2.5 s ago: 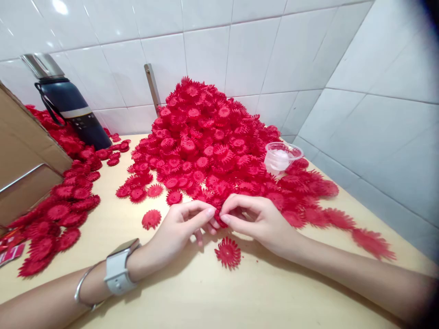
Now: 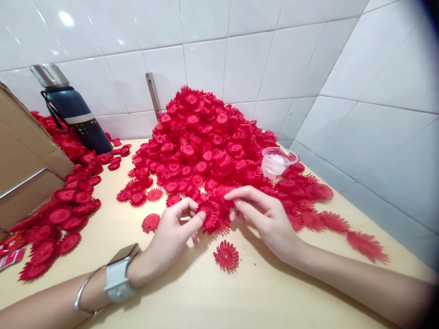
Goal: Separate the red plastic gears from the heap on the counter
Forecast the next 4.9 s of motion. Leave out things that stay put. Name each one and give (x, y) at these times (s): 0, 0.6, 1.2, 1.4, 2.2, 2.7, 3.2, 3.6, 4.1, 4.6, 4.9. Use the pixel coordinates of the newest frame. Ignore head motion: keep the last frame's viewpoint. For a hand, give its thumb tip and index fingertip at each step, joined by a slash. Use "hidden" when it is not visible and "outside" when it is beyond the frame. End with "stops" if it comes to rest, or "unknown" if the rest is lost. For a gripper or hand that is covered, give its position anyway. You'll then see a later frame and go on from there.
stack of red gear-shaped pieces: (211, 216) (212, 220) (214, 223) (217, 221) (215, 219) (218, 226) (216, 220) (215, 221) (215, 223) (217, 223) (212, 229)
left hand: (208, 214)/(201, 222) (212, 217)/(212, 222) (219, 230)/(219, 230) (220, 226)/(222, 223) (214, 216)/(223, 220) (220, 227)/(220, 229) (211, 221)/(206, 231) (214, 221)/(206, 231) (214, 223)/(209, 232) (212, 228)/(206, 236) (206, 236)/(204, 242)
right hand: (234, 202)/(226, 202) (225, 225)/(222, 228) (219, 226)/(221, 233) (222, 218)/(221, 226) (219, 220)/(219, 225) (221, 226)/(225, 232) (227, 209)/(229, 215) (222, 229)/(222, 230) (223, 226)/(223, 233) (230, 210)/(233, 214) (237, 197)/(239, 202)

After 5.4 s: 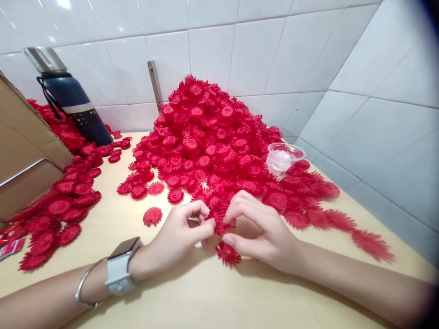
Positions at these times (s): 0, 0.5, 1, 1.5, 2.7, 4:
stack of red gear-shaped pieces: (219, 222) (219, 217) (221, 216) (219, 224) (219, 211) (220, 221)
left hand: (214, 225)/(209, 231) (215, 217)/(208, 227) (220, 219)/(212, 225) (225, 229)/(218, 233) (206, 215)/(204, 225) (221, 222)/(223, 226)
right hand: (223, 232)/(231, 235) (241, 195)/(244, 202) (237, 206)/(236, 209) (222, 223)/(224, 230) (244, 197)/(245, 199) (226, 218)/(221, 221)

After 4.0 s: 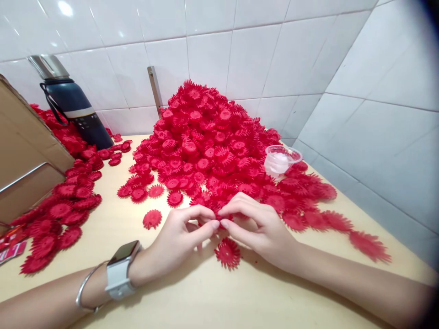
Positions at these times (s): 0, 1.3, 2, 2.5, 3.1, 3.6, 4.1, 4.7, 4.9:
stack of red gear-shaped pieces: (219, 224) (218, 217) (221, 220) (220, 222) (218, 215) (216, 215) (222, 226) (222, 215) (215, 213)
left hand: (219, 225)/(222, 228) (216, 213)/(217, 223) (220, 220)/(222, 225) (223, 225)/(223, 227) (204, 208)/(201, 215) (192, 211)/(191, 214) (218, 230)/(218, 235) (204, 219)/(203, 230) (197, 212)/(192, 221)
right hand: (225, 220)/(220, 223) (227, 222)/(223, 230) (224, 215)/(226, 224) (225, 222)/(224, 231) (236, 205)/(238, 207) (237, 209)/(237, 212) (218, 238)/(234, 234) (240, 203)/(250, 214) (244, 192)/(252, 201)

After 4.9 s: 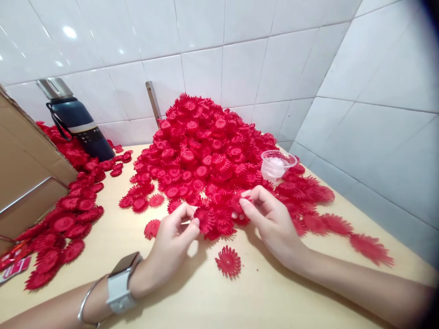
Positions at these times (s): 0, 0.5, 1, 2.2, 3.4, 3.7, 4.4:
stack of red gear-shaped pieces: (214, 221) (218, 221) (219, 226) (216, 221) (216, 220) (218, 224) (223, 231)
left hand: (196, 220)/(191, 230) (204, 221)/(214, 230) (211, 225)/(213, 232) (205, 219)/(207, 228) (207, 222)/(209, 210) (214, 228)/(216, 212) (223, 249)/(226, 222)
right hand: (241, 199)/(249, 208) (233, 221)/(230, 228) (235, 228)/(228, 211) (230, 221)/(222, 211) (233, 212)/(228, 205) (228, 223)/(222, 226) (217, 230)/(225, 234)

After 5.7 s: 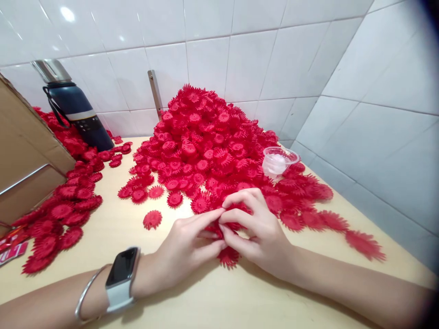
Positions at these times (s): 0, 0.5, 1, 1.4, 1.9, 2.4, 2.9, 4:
stack of red gear-shaped pieces: (222, 228) (223, 220) (221, 218) (221, 217) (218, 214) (222, 217) (221, 218) (222, 224)
left hand: (226, 243)/(235, 223) (222, 223)/(228, 214) (216, 227)/(216, 240) (208, 226)/(207, 234) (204, 222)/(205, 231) (213, 227)/(212, 238) (214, 224)/(217, 237) (219, 225)/(224, 219)
right hand: (226, 221)/(223, 231) (229, 219)/(228, 228) (228, 221)/(229, 228) (240, 200)/(242, 205) (239, 199)/(240, 194) (224, 221)/(220, 225) (226, 212)/(227, 224) (223, 220)/(230, 228)

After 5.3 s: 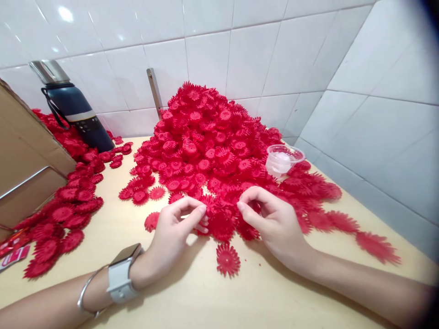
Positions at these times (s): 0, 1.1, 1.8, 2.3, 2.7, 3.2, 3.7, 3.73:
stack of red gear-shaped pieces: (221, 219) (219, 219) (222, 221) (222, 224) (224, 228) (224, 232) stops
left hand: (206, 207)/(206, 217) (203, 217)/(204, 207) (209, 203)/(210, 217) (206, 201)/(209, 224) (203, 198)/(203, 234) (218, 216)/(195, 247) (228, 237)/(212, 259) (228, 237)/(213, 258)
right hand: (241, 205)/(244, 210) (237, 212)/(240, 218) (236, 214)/(235, 220) (234, 215)/(233, 220) (235, 215)/(234, 222) (237, 219)/(227, 223) (225, 236)/(228, 246) (226, 236)/(229, 246)

